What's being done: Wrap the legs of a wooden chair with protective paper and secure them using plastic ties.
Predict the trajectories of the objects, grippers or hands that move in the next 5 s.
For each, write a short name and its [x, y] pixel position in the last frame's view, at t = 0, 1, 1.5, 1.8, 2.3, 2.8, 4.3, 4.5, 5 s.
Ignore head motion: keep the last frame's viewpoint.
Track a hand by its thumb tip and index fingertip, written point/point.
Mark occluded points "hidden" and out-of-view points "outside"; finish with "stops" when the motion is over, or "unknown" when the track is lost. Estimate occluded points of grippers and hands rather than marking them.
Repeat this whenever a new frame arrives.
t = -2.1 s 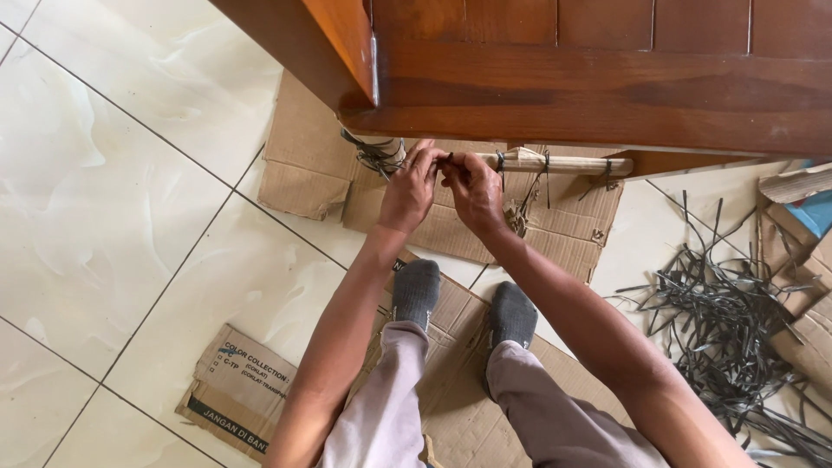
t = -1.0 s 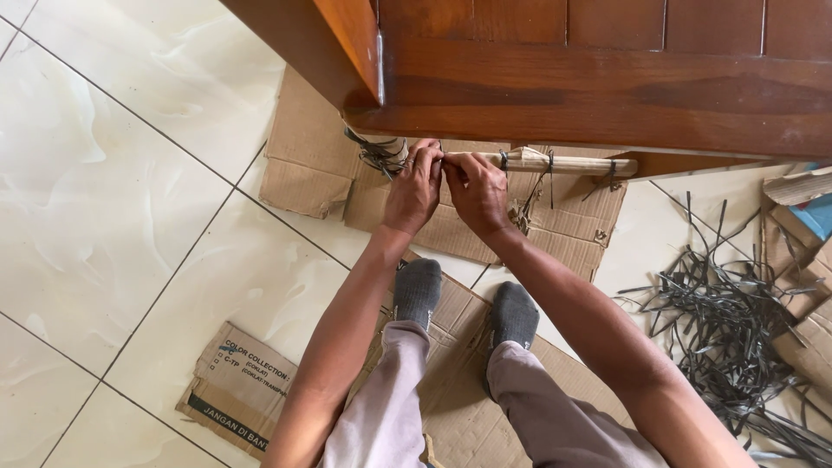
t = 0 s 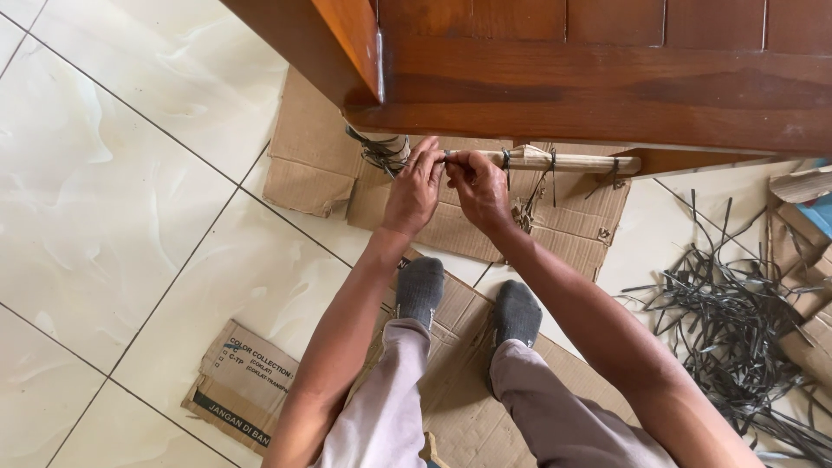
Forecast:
wooden chair: [553, 72] [553, 72] [553, 72] [553, 72] [553, 72] [553, 72] [602, 33] [605, 33] outside
left hand: [443, 164]/[443, 160] [440, 160]/[444, 158] [444, 170]/[452, 165] [444, 171]/[453, 168] [442, 172]/[452, 168] [439, 166]/[451, 147] [466, 148]/[467, 68] [483, 134]/[460, 72] [494, 199]/[413, 137]
right hand: [447, 167]/[445, 159] [454, 180]/[458, 180] [456, 181]/[457, 183] [455, 181]/[455, 183] [453, 181]/[454, 185] [478, 191]/[478, 191] [753, 140]/outside outside outside

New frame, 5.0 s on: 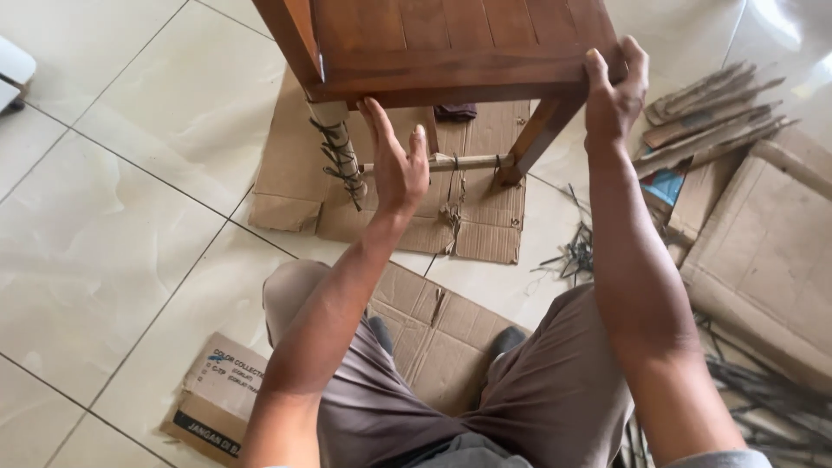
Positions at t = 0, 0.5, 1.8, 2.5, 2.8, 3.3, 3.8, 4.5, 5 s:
wooden chair: [452, 45] [432, 42] [395, 8] [395, 30] [408, 26] [456, 23] [454, 38] [455, 18] [455, 18]
flat cardboard mat: [403, 175] [403, 175] [394, 125] [398, 140] [406, 136] [427, 122] [424, 134] [445, 163] [445, 163]
left hand: [418, 127]/[371, 101] [406, 111]/[357, 90] [366, 37]/[380, 49] [441, 65]/[373, 63] [451, 63]/[383, 58] [474, 76]/[417, 51] [487, 88]/[454, 69] [636, 288]/[635, 257] [587, 312]/[600, 292]
right hand: [592, 57]/[625, 38] [595, 59]/[578, 56] [486, 75]/[495, 51] [465, 79]/[485, 60] [473, 84]/[503, 67] [492, 106]/[528, 98] [492, 149]/[523, 113] [657, 280]/[661, 274] [732, 300]/[731, 293]

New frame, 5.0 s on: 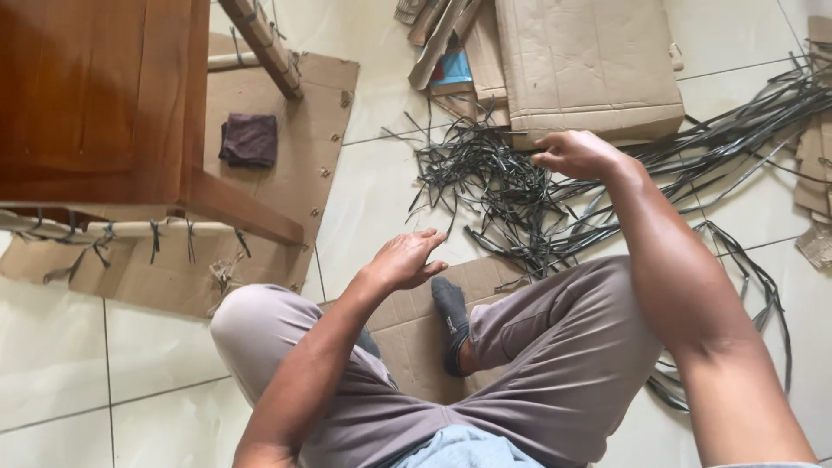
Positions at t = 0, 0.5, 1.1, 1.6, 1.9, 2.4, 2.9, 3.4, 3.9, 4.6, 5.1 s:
folded cardboard wrapping strip: [439, 39] [439, 39] [439, 39] [439, 39] [439, 39] [464, 12] [429, 52] [297, 206] [257, 245] [252, 231] [255, 226]
left hand: [440, 263]/[443, 234] [431, 241]/[431, 214] [394, 250]/[386, 223] [392, 244]/[384, 217] [394, 244]/[387, 216] [395, 238]/[390, 214] [373, 209]/[364, 178] [332, 219]/[319, 205] [230, 232]/[228, 229] [245, 211]/[186, 203] [282, 195]/[225, 201]
right hand: [537, 162]/[538, 151] [447, 134]/[448, 127] [436, 112]/[438, 88] [454, 106]/[439, 101] [448, 113]/[443, 98] [449, 108]/[443, 94] [403, 127]/[406, 135] [306, 182]/[322, 183] [286, 225]/[261, 191] [268, 226]/[285, 207] [281, 225]/[275, 186]

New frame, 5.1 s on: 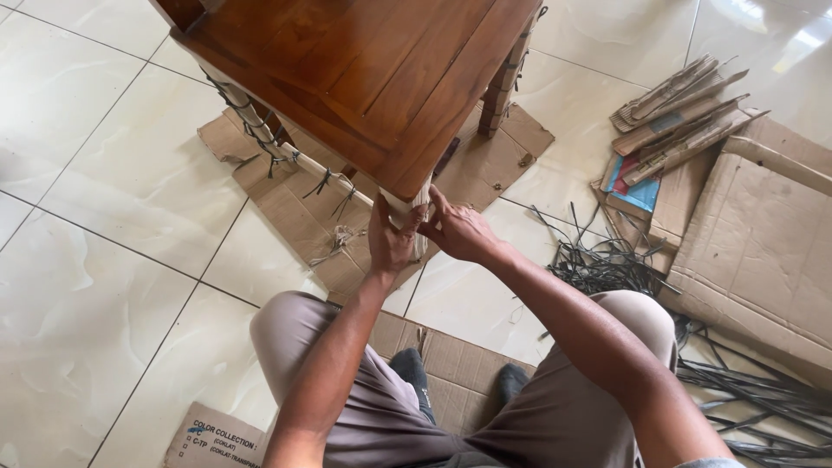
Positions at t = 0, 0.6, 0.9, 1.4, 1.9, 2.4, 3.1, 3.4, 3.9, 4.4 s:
black plastic tie: hidden hidden hidden hidden hidden hidden [551, 252] [528, 216] [467, 249] [438, 215]
left hand: [443, 207]/[396, 185] [424, 211]/[382, 190] [421, 217]/[380, 198] [418, 274]/[392, 278] [468, 313]/[468, 292] [466, 311]/[466, 291] [462, 306]/[462, 285] [467, 295]/[470, 274] [460, 257]/[463, 255] [412, 232]/[371, 200]
right hand: [421, 227]/[432, 193] [461, 244]/[471, 210] [463, 245]/[474, 213] [501, 252]/[513, 233] [537, 285]/[545, 279] [537, 299]/[539, 300] [548, 274]/[555, 257] [540, 249]/[536, 249] [477, 247]/[479, 241] [477, 208]/[484, 210]

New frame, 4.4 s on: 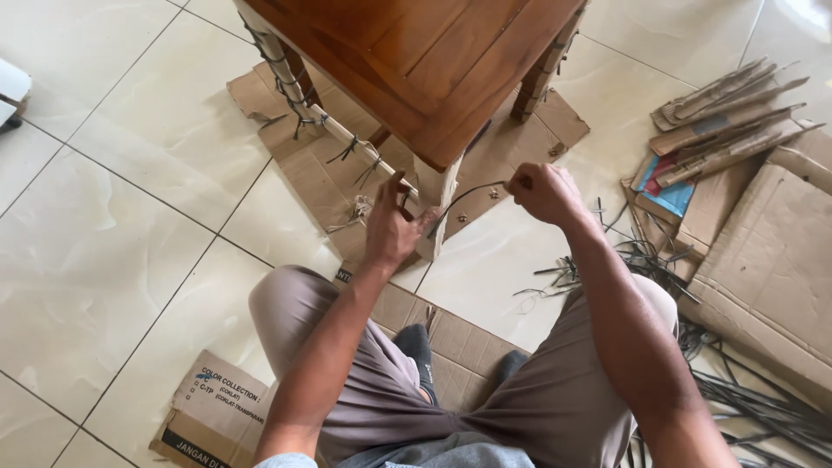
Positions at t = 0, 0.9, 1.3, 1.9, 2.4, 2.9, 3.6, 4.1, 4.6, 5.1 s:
black plastic tie: [468, 192] [454, 186] [450, 204] [428, 188] [426, 187] [426, 187] [414, 188] [425, 195] [440, 186] [442, 188]
left hand: [442, 206]/[403, 171] [450, 193]/[422, 188] [451, 194]/[424, 182] [403, 163]/[415, 170] [403, 141]/[400, 134] [401, 146]/[402, 148] [390, 174]/[392, 174] [434, 192]/[428, 188] [430, 190]/[430, 187] [436, 198]/[443, 192]
right hand: [508, 190]/[514, 192] [490, 149]/[489, 148] [434, 200]/[449, 179] [412, 190]/[447, 181] [417, 191]/[449, 184] [421, 193]/[452, 185] [420, 193]/[448, 184] [433, 193]/[449, 164] [455, 188]/[453, 182] [444, 198]/[442, 195]

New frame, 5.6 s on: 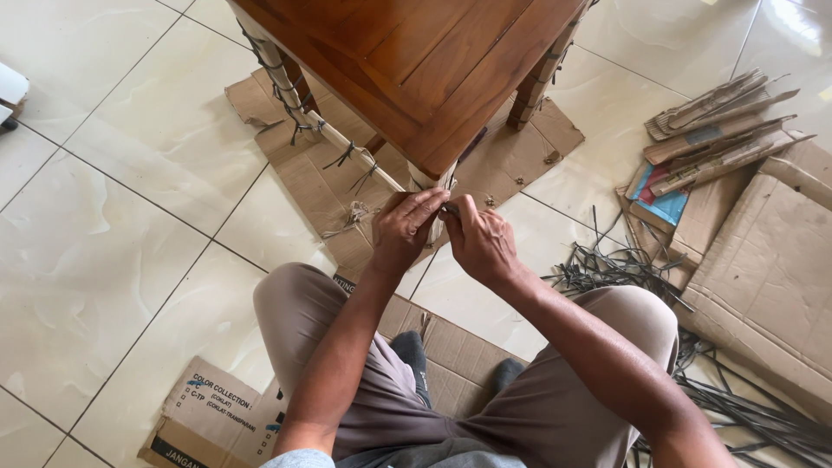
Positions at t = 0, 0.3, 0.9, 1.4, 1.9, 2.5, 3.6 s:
left hand: [438, 203]/[449, 197] [441, 206]/[449, 196] [438, 204]/[443, 199] [436, 201]/[442, 192] [429, 199]/[435, 189] [425, 199]/[429, 187] [435, 217]/[432, 214]
right hand: [449, 213]/[453, 212] [441, 230]/[445, 225] [442, 224]/[440, 225] [448, 215]/[440, 217] [446, 203]/[442, 199] [439, 209]/[436, 206] [444, 214]/[446, 212]

